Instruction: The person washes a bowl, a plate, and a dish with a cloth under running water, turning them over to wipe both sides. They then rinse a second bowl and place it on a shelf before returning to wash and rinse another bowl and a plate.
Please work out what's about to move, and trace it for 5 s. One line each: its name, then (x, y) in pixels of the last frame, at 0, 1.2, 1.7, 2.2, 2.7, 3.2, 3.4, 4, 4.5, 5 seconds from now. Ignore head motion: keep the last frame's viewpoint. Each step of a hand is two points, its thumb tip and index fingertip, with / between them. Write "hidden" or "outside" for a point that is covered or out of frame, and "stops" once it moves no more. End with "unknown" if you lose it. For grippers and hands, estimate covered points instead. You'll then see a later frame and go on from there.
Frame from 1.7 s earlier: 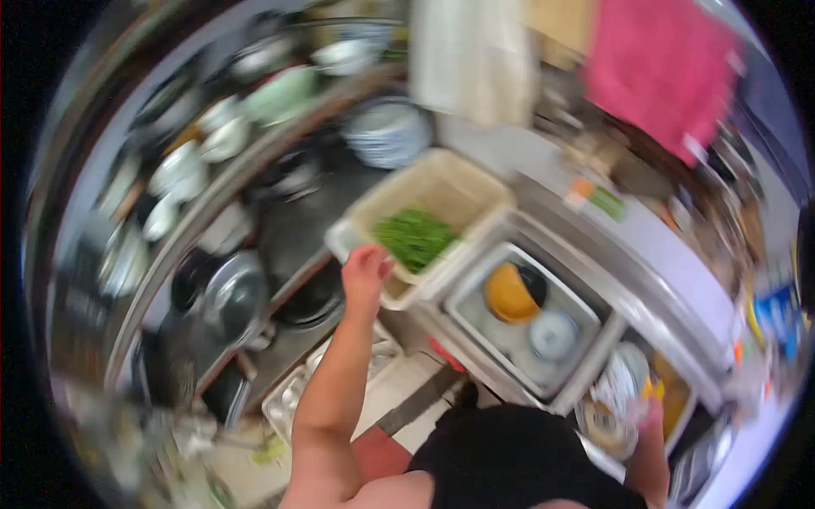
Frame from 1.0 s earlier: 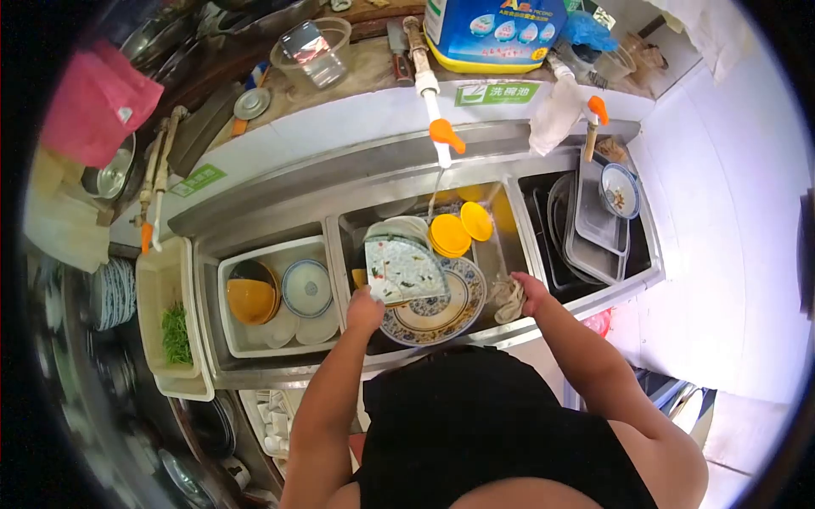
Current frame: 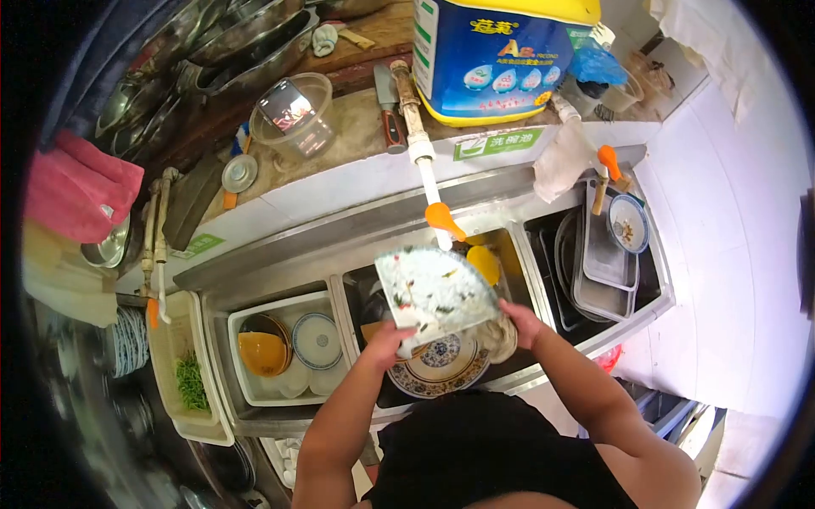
fan-shaped patterned plate: (433, 294) (473, 274) (484, 268) (470, 273) (470, 303) (444, 268) (469, 282) (447, 256) (435, 266) (431, 256)
beige dishcloth: (498, 335) (528, 321) (530, 328) (528, 324) (449, 280) (493, 255) (454, 236) (469, 276) (465, 253) (476, 261)
left hand: (415, 328)/(418, 318) (429, 233)/(402, 211) (424, 264)/(437, 280) (444, 308)/(453, 288) (441, 324)/(449, 302) (428, 302)/(433, 276) (444, 305)/(450, 280) (426, 279)/(430, 257) (427, 291)/(430, 268) (427, 286)/(426, 261)
right hand: (496, 307)/(480, 313) (527, 291)/(515, 284) (534, 298)/(527, 285) (526, 294)/(514, 287) (445, 270)/(443, 250) (489, 259)/(503, 255) (449, 243)/(456, 218) (474, 299)/(457, 279) (468, 258)/(472, 229) (470, 274)/(473, 251)

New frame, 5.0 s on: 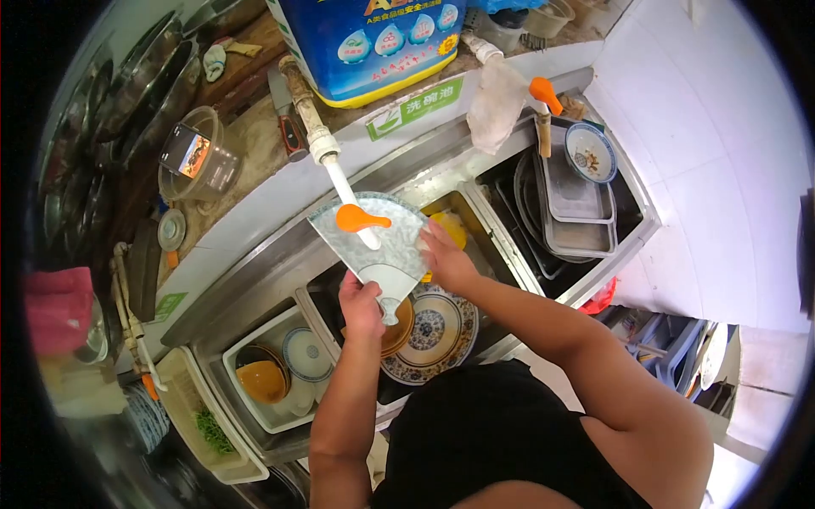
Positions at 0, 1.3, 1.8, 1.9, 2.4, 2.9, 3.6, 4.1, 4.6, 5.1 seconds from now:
fan-shaped patterned plate: (379, 247) (419, 243) (400, 255) (411, 261) (447, 266) (456, 268) (405, 263) (407, 269) (418, 272) (377, 250)
beige dishcloth: (427, 239) (429, 269) (475, 247) (487, 246) (496, 270) (506, 298) (403, 261) (399, 226) (416, 235) (434, 245)
left hand: (378, 284)/(370, 258) (370, 275)/(384, 255) (374, 281)/(375, 258) (376, 283)/(379, 264) (352, 239)/(386, 238) (428, 315)/(433, 279) (406, 311)/(405, 295) (416, 322)/(413, 300) (423, 324)/(424, 300) (385, 306)/(384, 282)
right hand: (424, 255)/(420, 230) (379, 298)/(370, 261) (483, 255)/(468, 238) (482, 240)/(479, 228) (483, 256)/(472, 249) (488, 260)/(479, 253) (402, 266)/(401, 236) (388, 223)/(387, 209) (377, 233)/(387, 208) (430, 258)/(426, 237)

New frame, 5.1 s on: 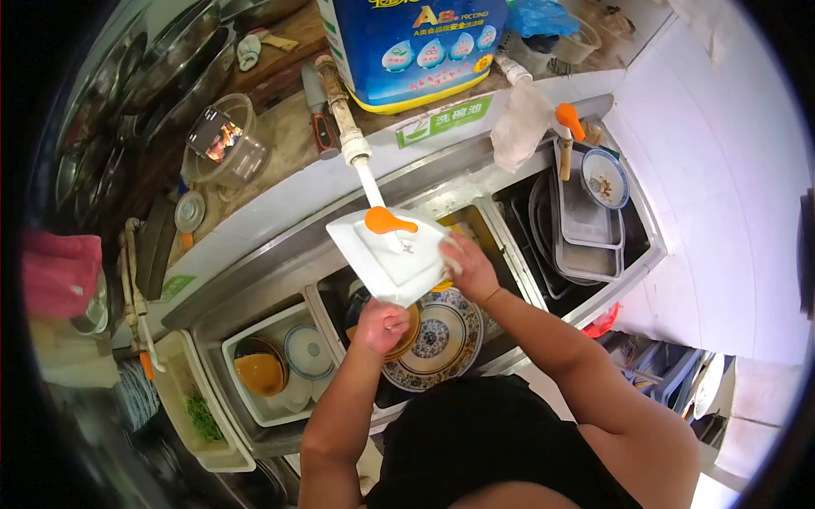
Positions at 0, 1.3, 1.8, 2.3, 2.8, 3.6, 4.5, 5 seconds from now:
fan-shaped patterned plate: (395, 255) (408, 251) (392, 260) (452, 289) (424, 280) (347, 330) (276, 406) (281, 402)
beige dishcloth: (450, 255) (407, 262) (448, 272) (485, 281) (473, 245) (451, 275) (491, 299) (492, 308)
left hand: (398, 310)/(399, 286) (422, 312)/(418, 292) (398, 314)/(395, 294) (433, 334)/(430, 320) (403, 327)/(412, 309) (373, 361)/(373, 350) (281, 417)/(278, 414) (287, 411)/(282, 412)
right hand: (445, 267)/(443, 247) (403, 271)/(407, 242) (456, 250)/(455, 247) (467, 236)/(455, 258) (462, 260)/(456, 255) (449, 276)/(452, 271) (485, 297)/(492, 295) (482, 314)/(494, 302)

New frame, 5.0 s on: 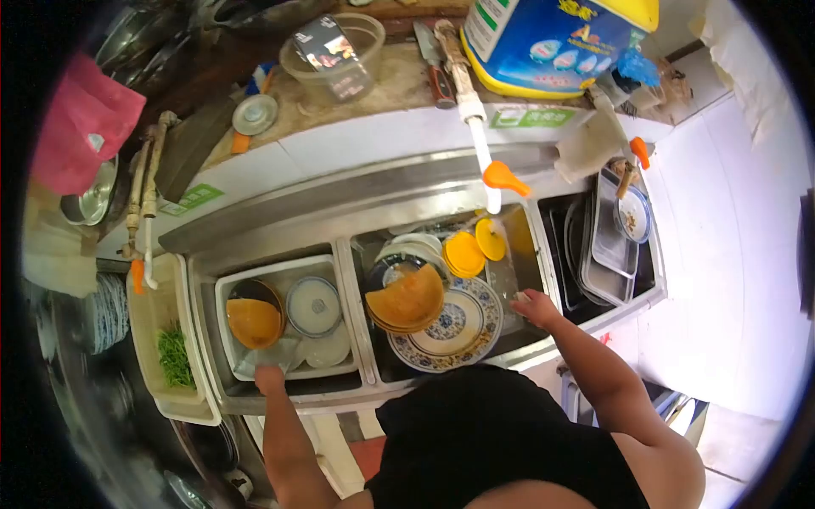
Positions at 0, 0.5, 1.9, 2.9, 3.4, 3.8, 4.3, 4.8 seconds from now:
beige dishcloth: (521, 302) (510, 301) (463, 280) (479, 275) (506, 223) (479, 244) (465, 241) (464, 235)
yellow and black bowl: (405, 293) (406, 290) (468, 244) (477, 252) (473, 256) (479, 248) (489, 251) (493, 269)
left hand: (272, 369)/(266, 368) (397, 315)/(376, 305) (453, 258)/(453, 249) (452, 256)/(460, 253) (454, 266)/(455, 249) (459, 271)/(458, 245) (465, 269)/(465, 241) (469, 277)/(474, 257)
right hand: (513, 304)/(522, 297) (504, 307)/(507, 307) (459, 293)/(462, 280) (483, 283)/(471, 257) (504, 233)/(506, 220) (481, 263)/(480, 250) (480, 247)/(474, 223) (478, 247)/(471, 233)

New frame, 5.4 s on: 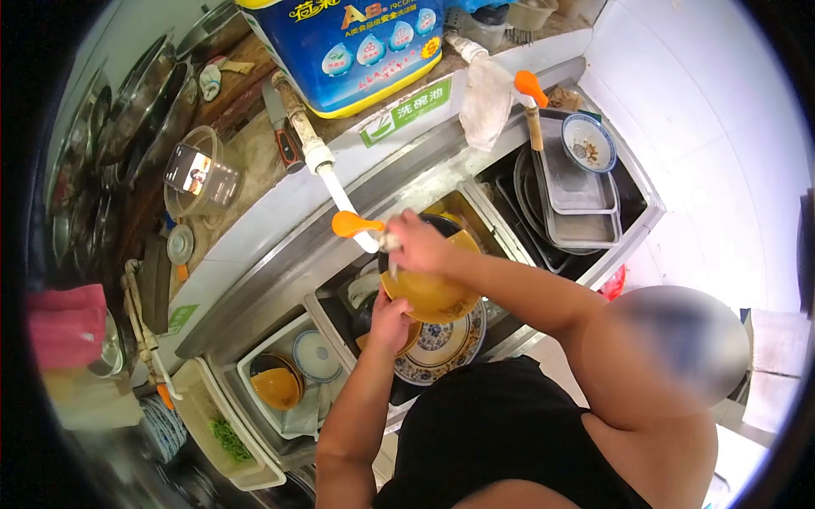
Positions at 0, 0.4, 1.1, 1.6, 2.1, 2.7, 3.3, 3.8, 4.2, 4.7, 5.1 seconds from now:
beige dishcloth: (391, 248) (414, 294) (389, 291) (435, 257) (388, 234) (359, 253) (433, 231) (402, 231) (421, 248) (452, 273) (470, 286)
yellow and black bowl: (430, 270) (406, 260) (404, 250) (425, 276) (391, 276) (397, 293) (392, 276) (391, 277) (383, 273) (413, 265) (406, 277)
left hand: (407, 303)/(398, 274) (379, 294)/(391, 265) (385, 286)/(377, 265) (380, 268)/(380, 270) (376, 302)/(377, 271) (366, 271)/(386, 264) (349, 280)/(363, 265) (384, 292)/(382, 271) (372, 279)/(369, 259) (411, 285)/(411, 274) (399, 323)/(387, 297)
right hand: (399, 252)/(397, 228) (425, 303)/(407, 300) (390, 300)/(389, 277) (434, 281)/(420, 265) (378, 252)/(370, 228) (362, 263)/(357, 255) (430, 232)/(424, 230) (392, 240)/(386, 230) (415, 262)/(419, 243) (454, 241)/(442, 248) (447, 273)/(427, 261)

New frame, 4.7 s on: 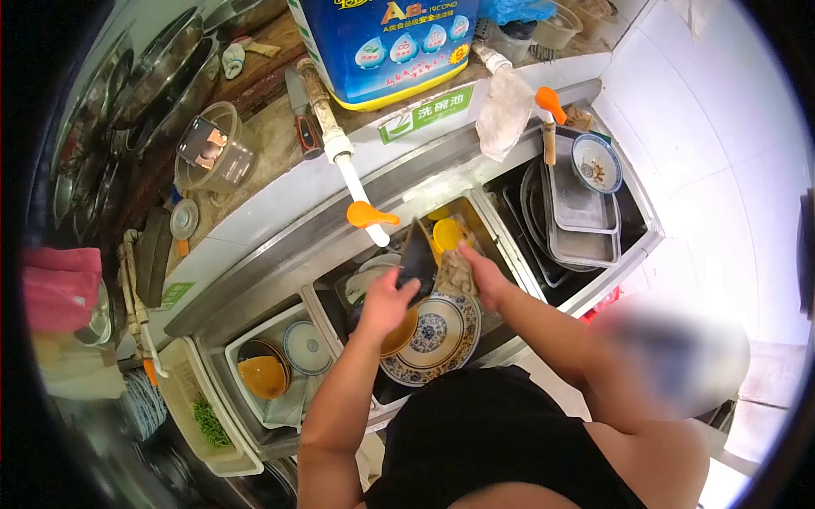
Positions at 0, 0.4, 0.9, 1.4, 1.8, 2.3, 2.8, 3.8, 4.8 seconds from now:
beige dishcloth: (455, 276) (472, 290) (478, 297) (466, 315) (471, 314) (471, 322) (479, 316) (474, 317) (381, 235)
yellow and black bowl: (418, 265) (410, 276) (424, 257) (331, 320) (257, 378) stops
yellow and black bowl: (399, 330) (399, 330) (399, 330) (399, 330) (399, 330) (399, 330) (365, 326) (366, 329) (376, 282)
left hand: (415, 284)/(416, 273) (398, 320)/(388, 294) (414, 296)/(412, 282) (314, 350)/(299, 336) (262, 392)/(264, 388) (306, 359)/(309, 357) (398, 341)/(392, 345) (395, 343)/(393, 338) (388, 298)/(388, 269)
right hand: (460, 245)/(447, 250) (451, 275)/(432, 262) (467, 273)/(454, 261) (465, 306)/(457, 303) (469, 307)/(463, 303) (466, 312)/(462, 313) (473, 310)/(469, 307) (467, 311)/(464, 310) (371, 236)/(372, 229)

